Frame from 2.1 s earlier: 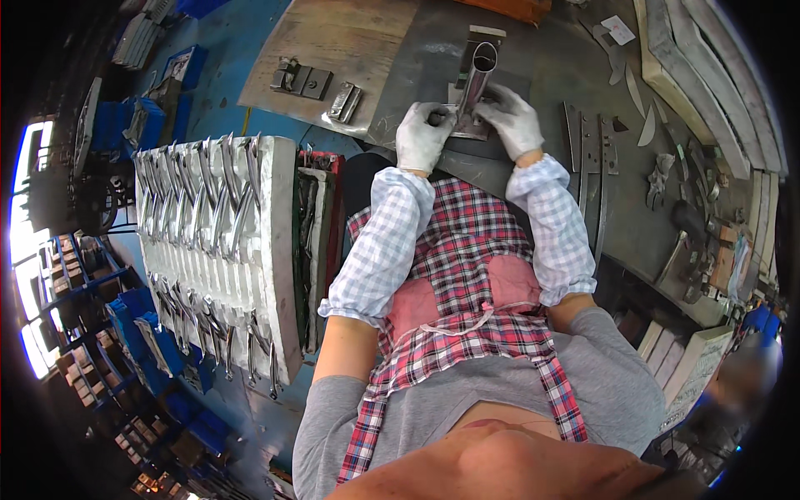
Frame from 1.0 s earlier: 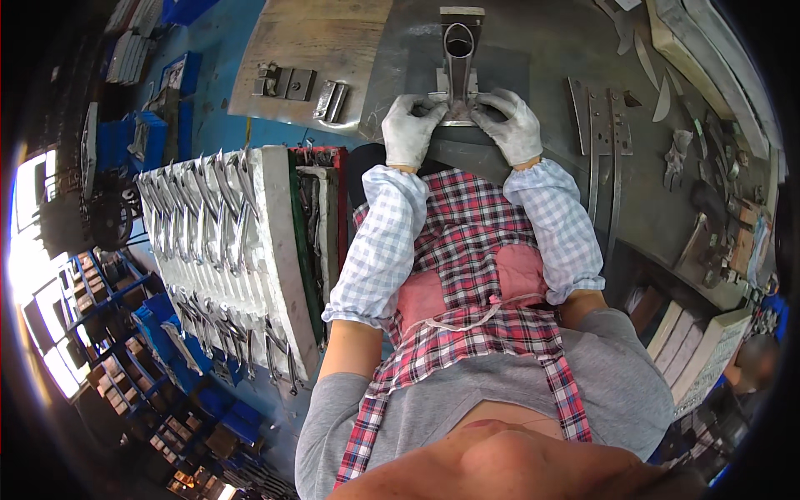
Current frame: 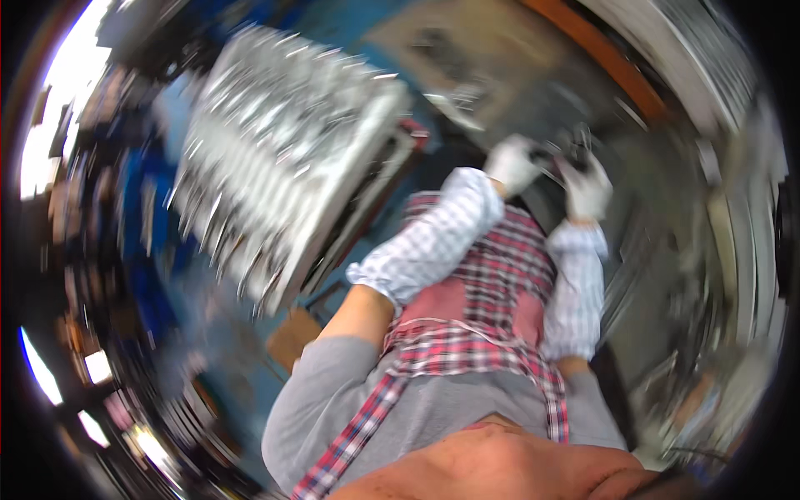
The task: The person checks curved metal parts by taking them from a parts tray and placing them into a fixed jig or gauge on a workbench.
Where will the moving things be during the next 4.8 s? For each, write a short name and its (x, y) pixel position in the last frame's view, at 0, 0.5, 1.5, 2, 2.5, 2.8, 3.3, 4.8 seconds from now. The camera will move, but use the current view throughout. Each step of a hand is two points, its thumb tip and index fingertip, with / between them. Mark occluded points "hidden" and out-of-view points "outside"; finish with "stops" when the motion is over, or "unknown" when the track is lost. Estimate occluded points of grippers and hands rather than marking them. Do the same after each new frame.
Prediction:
curved polished metal tube: (565, 155) (234, 226) hidden hidden hidden hidden hidden hidden
curved polished metal tube: hidden hidden (559, 190) (594, 152) (586, 145) (585, 144) (480, 159) (235, 222)
left hand: (542, 162)/(536, 157) (243, 231)/(236, 216) (484, 214)/(483, 197) (547, 154)/(548, 147) (550, 164)/(542, 155) (547, 164)/(538, 155) (500, 176)/(486, 152) (258, 238)/(257, 238)
right hand: (562, 163)/(566, 151) (468, 182)/(459, 170) (534, 184)/(532, 176) (571, 153)/(589, 145) (563, 184)/(575, 177) (566, 178)/(574, 173) (480, 184)/(482, 166) (437, 225)/(434, 211)

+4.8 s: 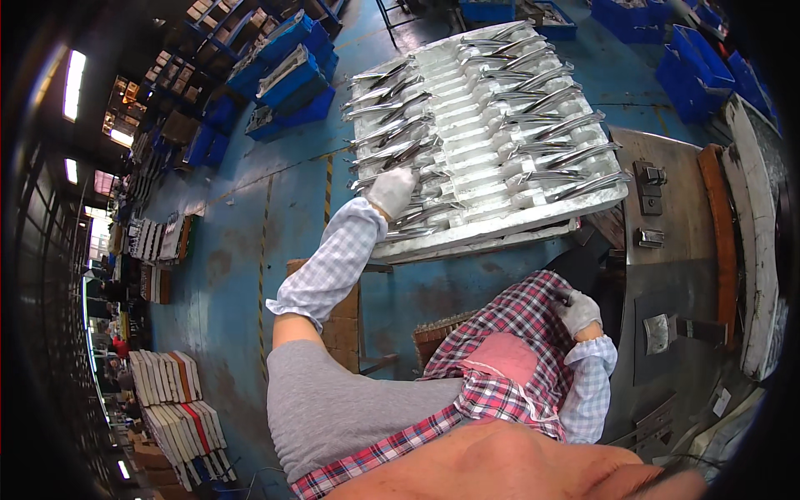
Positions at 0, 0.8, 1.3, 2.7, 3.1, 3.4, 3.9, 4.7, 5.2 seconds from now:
curved polished metal tube: (408, 152) (385, 177) stops
curved polished metal tube: hidden (541, 208) (680, 362) (669, 323) (646, 320) (468, 142) (413, 148) hidden hidden
curved polished metal tube: hidden (378, 157) hidden hidden hidden hidden hidden (671, 338) (696, 338)
left hand: (415, 184)/(412, 182) (513, 245)/(531, 239) (600, 331)/(606, 324) (649, 325)/(651, 312) (647, 313)/(642, 312) (487, 169)/(485, 139) (409, 152)/(411, 145) (597, 326)/(601, 316) (656, 317)/(659, 309)
right hand: (556, 304)/(558, 291) (579, 290)/(563, 282) (670, 350)/(675, 341) (651, 344)/(656, 342) (648, 323)/(656, 312) (629, 299)/(636, 281) (597, 297)/(600, 280) (635, 329)/(636, 322) (669, 325)/(673, 331)

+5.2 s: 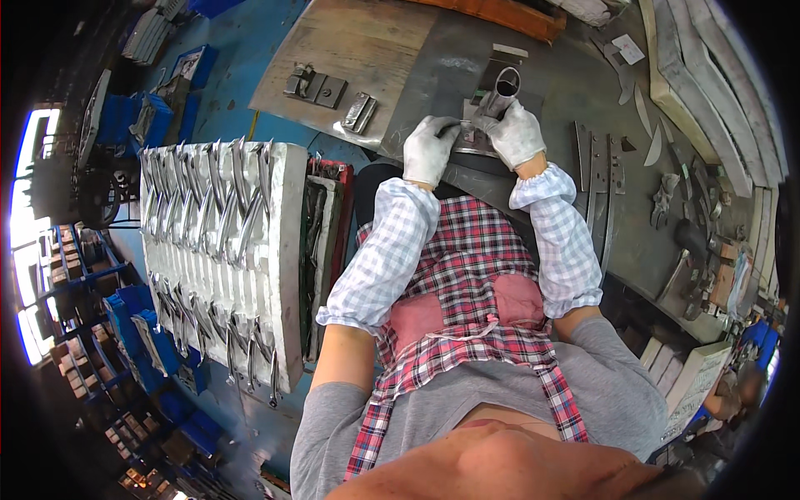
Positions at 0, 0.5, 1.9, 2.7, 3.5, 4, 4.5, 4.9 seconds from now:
curved polished metal tube: (492, 102) (494, 105) (481, 108) (303, 256) hidden hidden hidden hidden
curved polished metal tube: hidden hidden hidden (187, 338) (190, 328) (423, 210) (492, 163) (494, 98)
left hand: (457, 130)/(452, 121) (448, 130)/(442, 123) (465, 142)/(451, 135) (314, 266)/(292, 249) (189, 318)/(192, 324) (404, 204)/(416, 201) (456, 186)/(474, 191) (447, 137)/(443, 136)
right hand: (475, 117)/(489, 108) (470, 123)/(485, 112) (489, 148)/(497, 136) (397, 229)/(382, 217) (406, 230)/(399, 220) (437, 184)/(427, 172) (476, 173)/(465, 160) (483, 120)/(486, 100)

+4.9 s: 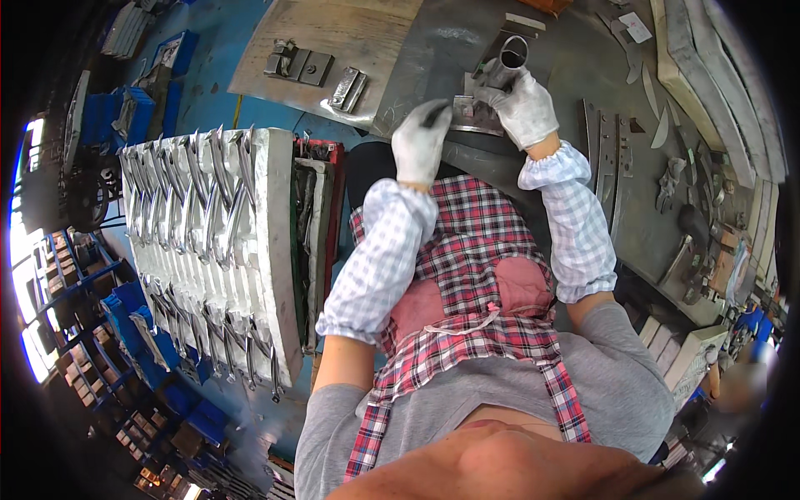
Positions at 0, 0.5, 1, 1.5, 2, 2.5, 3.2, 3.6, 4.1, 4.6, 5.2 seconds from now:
curved polished metal tube: (499, 72) (492, 80) (486, 81) (458, 124) (181, 308) (198, 302) stops
curved polished metal tube: hidden hidden hidden hidden hidden (184, 353) (516, 83) (493, 75) (491, 80) (468, 85) (186, 344)
left hand: (446, 114)/(442, 113) (466, 117)/(450, 112) (463, 114)/(445, 113) (450, 134)/(442, 122) (191, 308)/(183, 301) (194, 344)/(194, 342) (447, 180)/(449, 171) (468, 113)/(458, 107) (462, 115)/(447, 107) (450, 117)/(436, 102) (200, 325)/(192, 317)
right hand: (485, 95)/(489, 74) (489, 127)/(498, 113) (491, 124)/(495, 115) (455, 130)/(446, 117) (412, 153)/(401, 147) (397, 184)/(385, 177) (495, 94)/(501, 84) (501, 110)/(504, 89) (489, 123)/(498, 111) (464, 107)/(471, 86) (408, 187)/(401, 175)

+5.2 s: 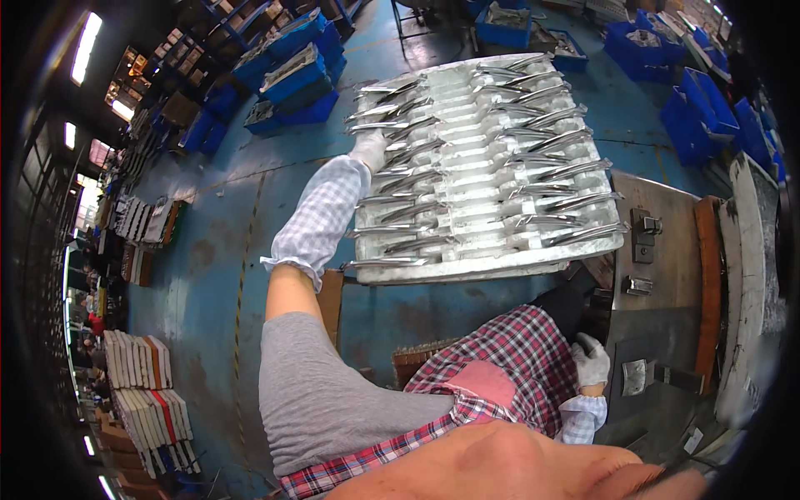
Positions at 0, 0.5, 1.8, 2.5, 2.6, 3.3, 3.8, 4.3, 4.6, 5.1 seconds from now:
curved polished metal tube: (412, 127) (399, 111) (656, 373) (651, 370) stops
left hand: (386, 152)/(389, 141) (397, 103)/(398, 105) (630, 361)/(630, 352) (627, 368)/(624, 354) stops
right hand: (577, 348)/(582, 339) (580, 349)/(583, 339) (647, 375)/(654, 374) (623, 384)/(632, 385) (623, 384)/(632, 385) (626, 385)/(634, 385) (623, 382)/(632, 385) (627, 381)/(631, 384) (629, 381)/(633, 384) (631, 389)/(634, 389)

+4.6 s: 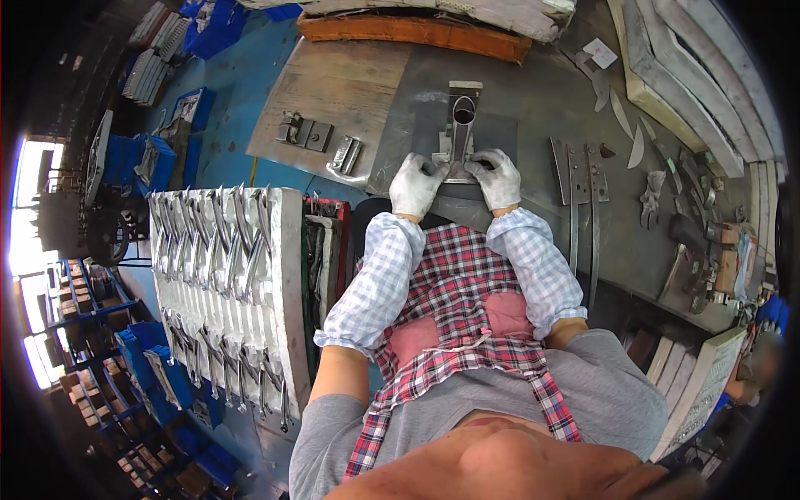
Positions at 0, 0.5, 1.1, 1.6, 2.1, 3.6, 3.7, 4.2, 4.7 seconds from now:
curved polished metal tube: (461, 135) (461, 130) (453, 142) (301, 280) (192, 330) (202, 329) hidden hidden hidden
curved polished metal tube: hidden hidden hidden (185, 383) hidden (193, 351) (185, 359) (420, 227) (463, 132)
left hand: (446, 169)/(430, 173) (446, 169)/(430, 174) (442, 173)/(430, 166) (306, 298)/(293, 275) (208, 340)/(205, 336) (189, 362)/(190, 362) (185, 370)/(185, 371) (414, 250)/(410, 243) (444, 168)/(437, 164)
right hand: (467, 167)/(474, 160) (477, 166)/(480, 160) (453, 164)/(457, 146) (335, 286)/(311, 284) (389, 261)/(377, 253) (410, 266)/(404, 252) (408, 264)/(401, 250) (422, 223)/(414, 217) (467, 155)/(470, 140)

